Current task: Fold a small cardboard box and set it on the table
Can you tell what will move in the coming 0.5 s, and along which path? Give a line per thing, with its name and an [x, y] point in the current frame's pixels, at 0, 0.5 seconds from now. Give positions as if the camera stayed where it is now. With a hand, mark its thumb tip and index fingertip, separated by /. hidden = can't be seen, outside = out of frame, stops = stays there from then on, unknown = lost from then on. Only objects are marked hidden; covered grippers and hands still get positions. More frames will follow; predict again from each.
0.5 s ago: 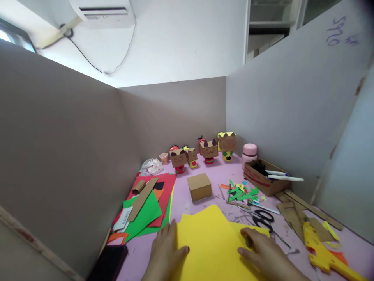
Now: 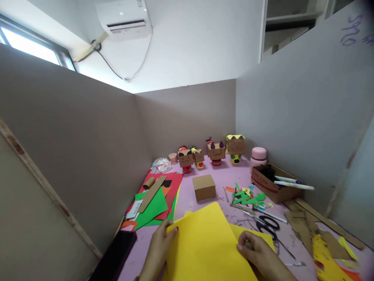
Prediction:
large yellow paper sheet: [205, 246] [210, 252]
right hand: [238, 245]/[241, 248] [236, 243]/[232, 227]

